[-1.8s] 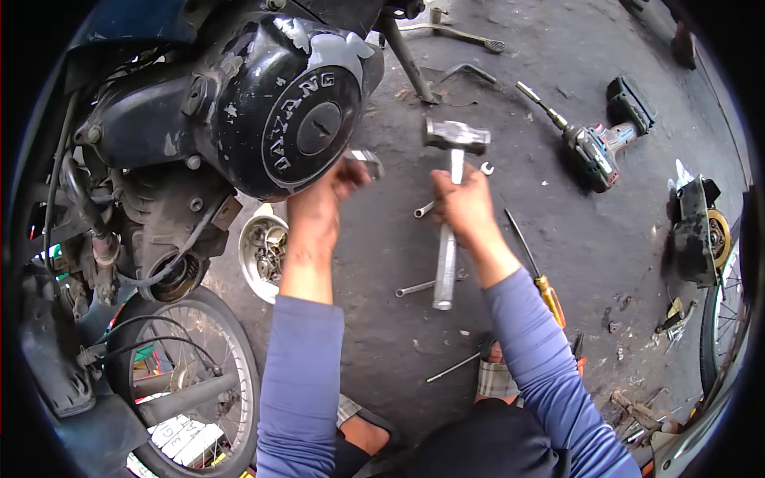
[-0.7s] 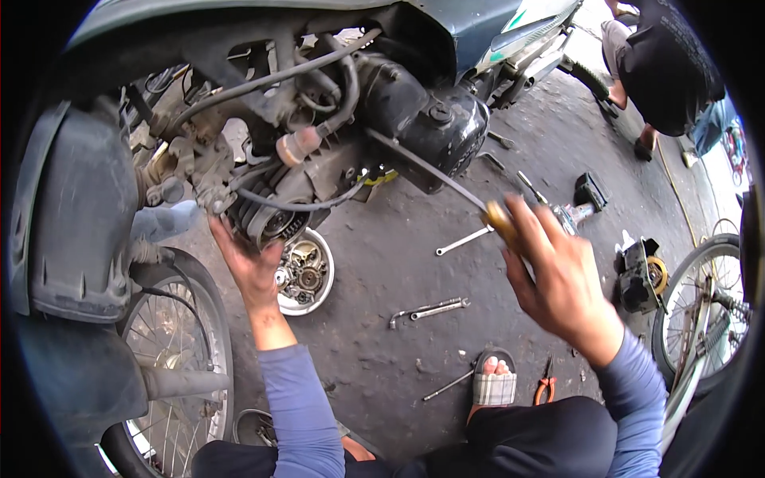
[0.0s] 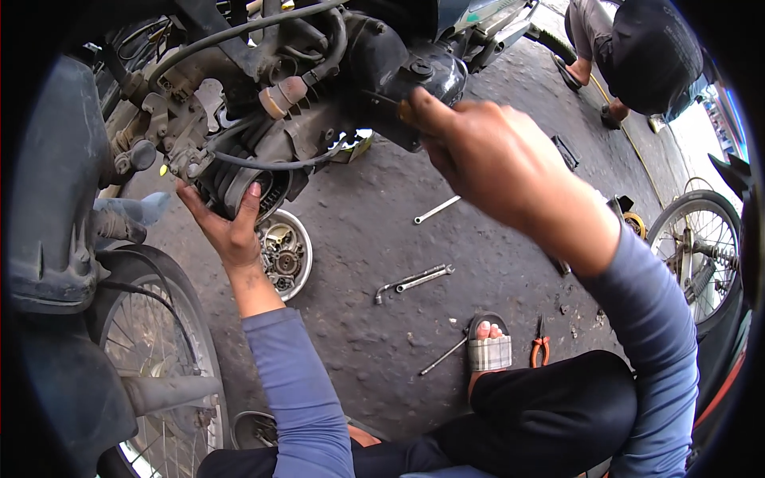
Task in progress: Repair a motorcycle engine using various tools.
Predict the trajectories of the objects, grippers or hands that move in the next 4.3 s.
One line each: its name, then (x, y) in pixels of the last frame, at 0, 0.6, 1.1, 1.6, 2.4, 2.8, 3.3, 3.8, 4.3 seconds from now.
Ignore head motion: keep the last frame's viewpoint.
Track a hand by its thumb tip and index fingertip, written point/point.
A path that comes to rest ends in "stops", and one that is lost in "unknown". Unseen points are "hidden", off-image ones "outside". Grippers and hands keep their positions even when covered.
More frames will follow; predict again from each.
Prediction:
yellow-handled screwdriver: (402, 108) (397, 106) (423, 117) (480, 273) hidden hidden hidden hidden hidden
dark gray rag: hidden hidden hidden hidden outside outside outside outside (414, 466)
left hand: (255, 184)/(194, 160) (255, 189)/(196, 161) (255, 194)/(201, 157) (262, 197)/(208, 173) (325, 348)/(297, 310) unknown
right hand: (442, 139)/(432, 107) (413, 143)/(418, 118) (441, 154)/(462, 139) (493, 277)/(503, 261) (71, 264)/(81, 269) unknown

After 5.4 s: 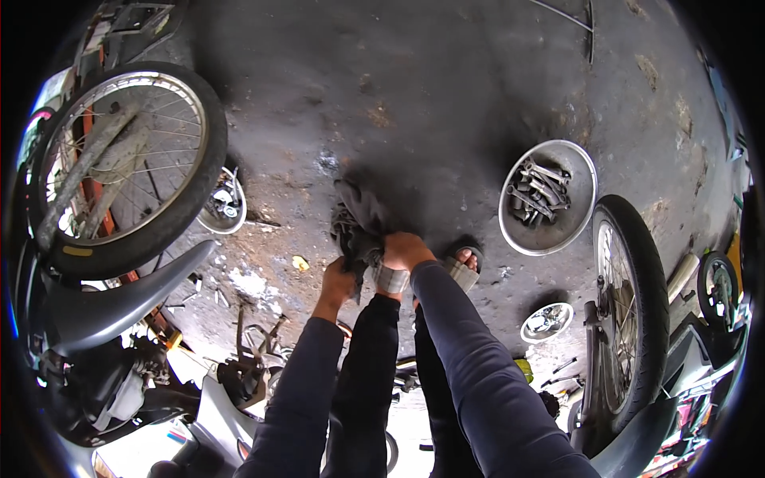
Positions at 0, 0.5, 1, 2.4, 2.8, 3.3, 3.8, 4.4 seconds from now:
dark gray rag: (361, 227) (453, 281) hidden hidden hidden hidden hidden hidden
left hand: (353, 272)/(357, 262) (273, 258)/(248, 260) unknown
right hand: (390, 253)/(392, 248) (610, 295)/(609, 264) unknown

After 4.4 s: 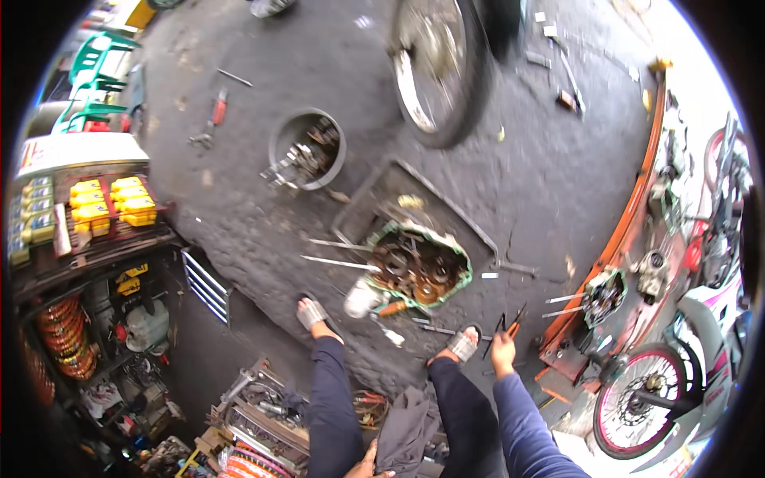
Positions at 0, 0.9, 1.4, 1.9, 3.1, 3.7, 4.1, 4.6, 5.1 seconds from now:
dark gray rag: (406, 433) (151, 282) hidden hidden hidden hidden hidden hidden hidden
dark metal punch rod: (494, 337) (231, 339) (275, 121) outside outside hidden hidden hidden hidden
left hand: (395, 473)/(381, 440) (128, 314)/(140, 284) (118, 170)/(121, 172) (166, 114)/(172, 109) outside outside outside outside outside
right hand: (502, 335)/(503, 336) (257, 339)/(270, 332) (296, 101)/(303, 115) outside outside outside outside outside outside

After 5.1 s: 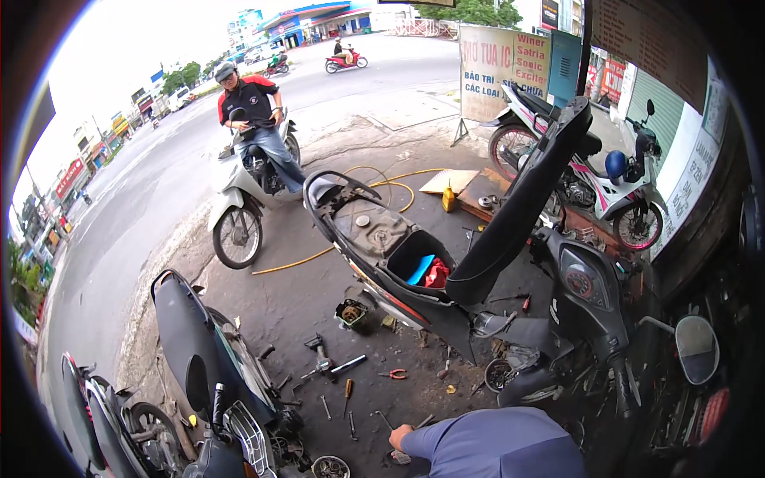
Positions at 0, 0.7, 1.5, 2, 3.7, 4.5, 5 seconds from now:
dark metal punch rod: hidden hidden (465, 428) hidden hidden hidden (385, 376)
left hand: outside outside (591, 419)/(613, 396) (656, 448)/(665, 432) outside outside outside
right hand: (399, 443)/(399, 441) (399, 437)/(397, 434) (440, 441)/(443, 438) (474, 463)/(477, 459) (450, 373)/(455, 369) (445, 385)/(453, 381) (377, 377)/(384, 376)

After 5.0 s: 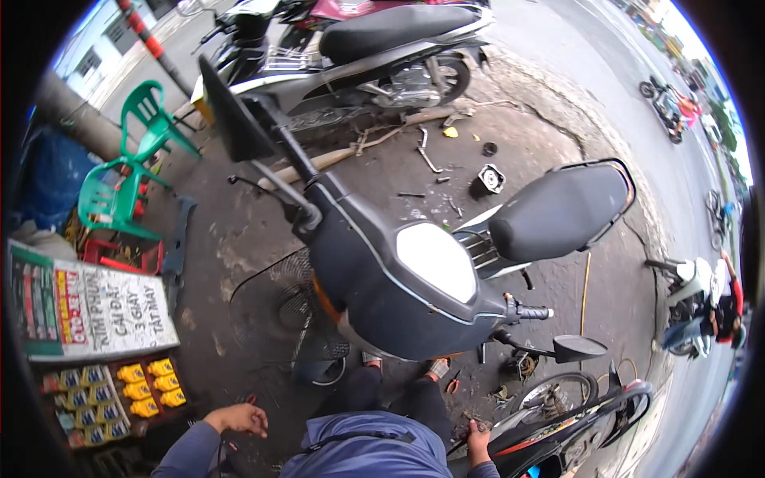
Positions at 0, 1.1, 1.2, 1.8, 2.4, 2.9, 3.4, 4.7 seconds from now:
steel hammer: (482, 348) (482, 348) (482, 348) (482, 348) (486, 339) (469, 331) (464, 309) (457, 304)
dark metal punch rod: (471, 428) (455, 326) (455, 326) (439, 323) (448, 301) hidden hidden hidden
left hand: (266, 436)/(267, 429) (410, 361)/(409, 359) (414, 356)/(413, 353) (433, 324)/(435, 322) (446, 294)/(447, 296) (440, 282)/(439, 276) stops
right hand: (473, 419)/(471, 426) (444, 329)/(448, 327) (440, 325)/(444, 324) (449, 315)/(446, 319) (484, 346)/(491, 346) (463, 332)/(463, 334) (457, 304)/(458, 307) (446, 302)/(447, 303)

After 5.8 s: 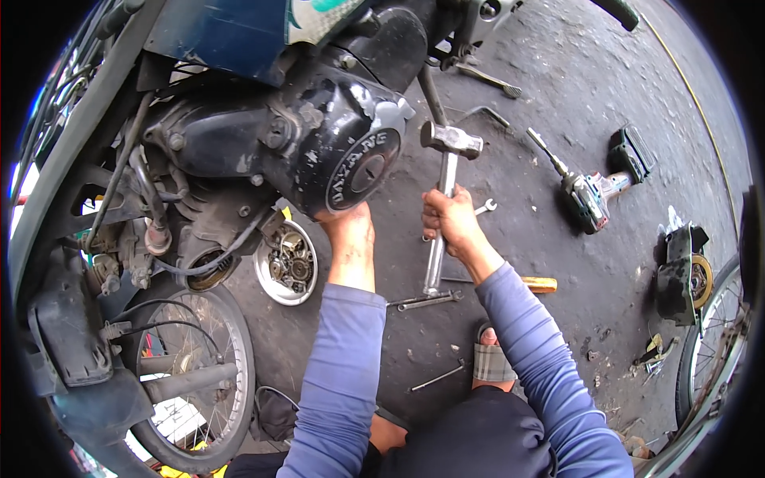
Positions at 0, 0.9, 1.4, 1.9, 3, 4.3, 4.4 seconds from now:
steel hammer: (446, 186) (451, 199) (445, 195) (446, 190) (459, 181) (457, 251) (457, 251)
yellow-handled screwdriver: (530, 283) (530, 283) (530, 283) (530, 283) (530, 283) (490, 291) (400, 266)
dark metal punch rod: hidden (405, 155) (402, 150) (401, 150) hidden (392, 354) (392, 354)
left hand: (344, 168)/(322, 153) (345, 146)/(344, 134) (336, 148)/(338, 137) (338, 153)/(337, 143) (340, 151)/(334, 143) (204, 266)/(208, 252) (183, 281)/(181, 255)
right hand: (424, 199)/(432, 200) (426, 190)/(434, 194) (423, 199)/(432, 199) (428, 194)/(440, 194) (439, 181)/(447, 184) (508, 306)/(514, 281) (461, 295)/(454, 250)

